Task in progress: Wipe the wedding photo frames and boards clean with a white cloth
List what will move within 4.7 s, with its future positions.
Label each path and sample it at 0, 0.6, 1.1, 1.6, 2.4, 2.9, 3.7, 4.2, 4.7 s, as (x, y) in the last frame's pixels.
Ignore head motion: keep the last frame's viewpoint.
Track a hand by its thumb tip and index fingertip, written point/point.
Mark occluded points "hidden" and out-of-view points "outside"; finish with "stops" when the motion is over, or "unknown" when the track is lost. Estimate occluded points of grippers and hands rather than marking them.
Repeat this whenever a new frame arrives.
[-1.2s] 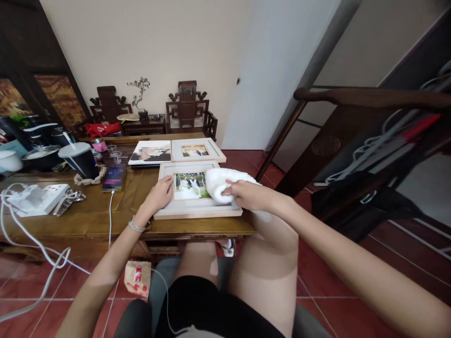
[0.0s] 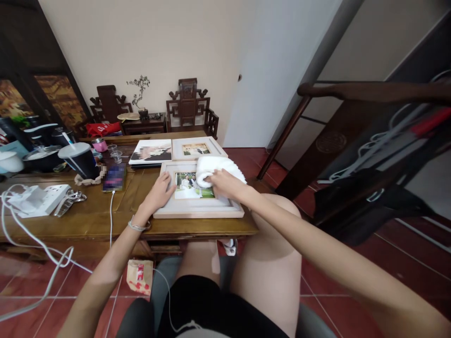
white cloth: (217, 169) (214, 164) (216, 195) (210, 170) (218, 193) (198, 197) (184, 160) (212, 159) hidden
left hand: (175, 185)/(174, 178) (172, 185)/(175, 181) (172, 185)/(174, 179) (172, 185)/(175, 180) (170, 185)/(176, 184) stops
right hand: (217, 186)/(206, 185) (211, 178)/(202, 175) (221, 205)/(202, 205) (208, 187)/(195, 184) (224, 208)/(208, 212) (209, 215)/(197, 220) (188, 172)/(177, 175) (215, 170)/(205, 172) unknown

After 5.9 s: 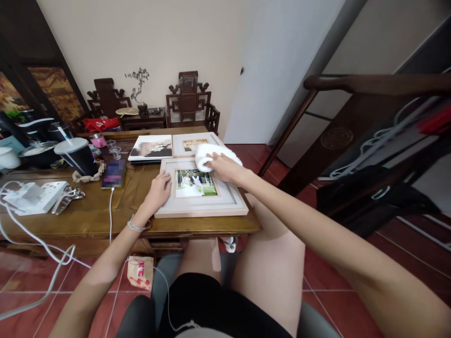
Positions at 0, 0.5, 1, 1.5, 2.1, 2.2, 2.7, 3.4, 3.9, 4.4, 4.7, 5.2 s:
white cloth: (215, 156) (222, 195) (213, 160) (212, 193) (206, 176) (206, 182) (196, 168) (229, 165) (219, 190) (191, 165) (191, 186) (188, 174)
left hand: (170, 182)/(176, 180) (172, 182)/(177, 180) (172, 182)/(176, 179) (172, 182)/(175, 178) (172, 182)/(176, 178) (172, 182)/(176, 178) (171, 177)/(174, 169) (174, 183)/(177, 179) (173, 181)/(176, 177) (175, 175)/(175, 166) (172, 173)/(174, 165) (162, 172)/(166, 157)
right hand: (218, 170)/(205, 169) (231, 206)/(214, 211) (209, 176)/(197, 170) (218, 205)/(199, 207) (206, 190)/(188, 190) (209, 197)/(189, 200) (189, 183)/(177, 179) (223, 177)/(211, 178) (222, 207)/(207, 210) (181, 181)/(171, 176) (190, 201)/(175, 203) (172, 188)/(167, 189)

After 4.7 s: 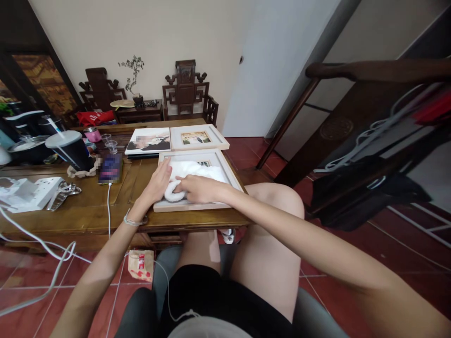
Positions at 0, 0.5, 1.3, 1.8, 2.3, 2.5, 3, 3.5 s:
white cloth: (190, 179) (187, 167) (218, 181) (179, 154) (194, 150) (219, 148) (222, 150) (226, 171)
left hand: (170, 167)/(172, 158) (160, 166)/(164, 150) (176, 179)/(181, 179) (177, 181)/(181, 175) (166, 185)/(179, 175) (165, 184)/(178, 175) (160, 182)/(174, 174) (163, 182)/(174, 172)
right hand: (189, 195)/(174, 197) (170, 183)/(165, 184) (223, 190)/(210, 196) (174, 167)/(168, 168) (195, 164)/(185, 165) (215, 159)/(208, 160) (234, 158)/(219, 160) (239, 184)/(222, 188)

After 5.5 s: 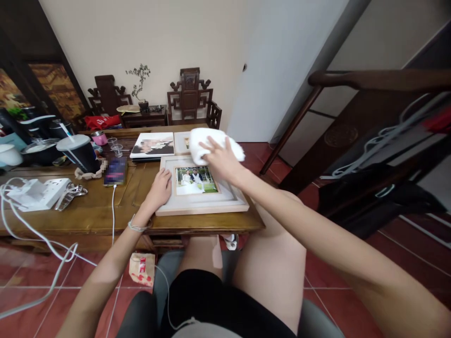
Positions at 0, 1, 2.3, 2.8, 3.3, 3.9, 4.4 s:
white cloth: (213, 146) (233, 184) hidden (208, 198) (212, 199) stops
wooden frame with garden wedding photo: (197, 183) (196, 183) (178, 183) (176, 118) (201, 127) (200, 137) (203, 133)
left hand: (171, 180)/(174, 174) (170, 181)/(174, 173) (143, 171)/(147, 175) (143, 118)/(149, 122) (183, 127)/(179, 129) (179, 137)/(175, 139) (196, 165)/(192, 166)
right hand: (207, 162)/(196, 162) (251, 190)/(236, 201) unknown

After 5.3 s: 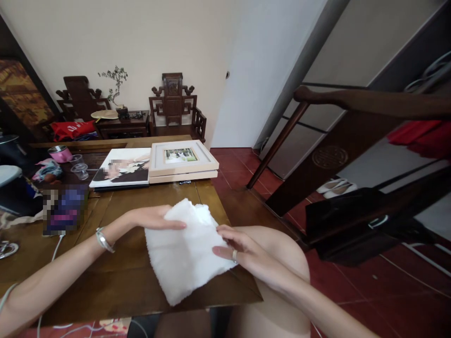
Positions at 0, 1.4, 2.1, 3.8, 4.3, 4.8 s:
white cloth: (189, 248) (202, 243) (206, 247) (207, 222) (259, 215) (251, 198)
white wedding portrait board: (123, 166) (123, 166) (123, 166) (115, 167) (78, 194) (146, 262)
left hand: (185, 227)/(187, 229) (207, 218)/(189, 223) (206, 223)/(206, 209) (93, 175)/(90, 173) (26, 197)/(17, 195) (106, 220)/(107, 216)
right hand: (213, 249)/(214, 246) (228, 242)/(229, 250) (227, 235)/(227, 237) (221, 240)/(216, 243) (266, 177)/(261, 188) (250, 213)/(244, 208)

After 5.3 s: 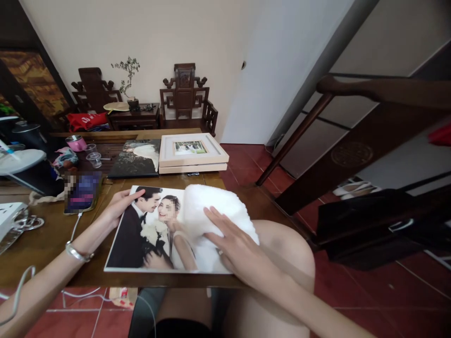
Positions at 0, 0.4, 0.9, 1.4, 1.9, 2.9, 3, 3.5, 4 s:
white cloth: (217, 222) (210, 208) (206, 195) (215, 231) (203, 195) (212, 225) (216, 247) (198, 190) (202, 256)
left hand: (151, 196)/(148, 196) (153, 200)/(138, 202) (149, 225)/(148, 205) (150, 222)/(151, 204) (145, 219)/(147, 202) stops
right hand: (233, 245)/(204, 237) (220, 225)/(196, 221) (216, 210)/(190, 202) (236, 260)/(202, 253) (208, 213)/(187, 207) (226, 255)/(192, 246) (236, 286)/(196, 276) (200, 204)/(180, 196) (214, 285)/(182, 281)

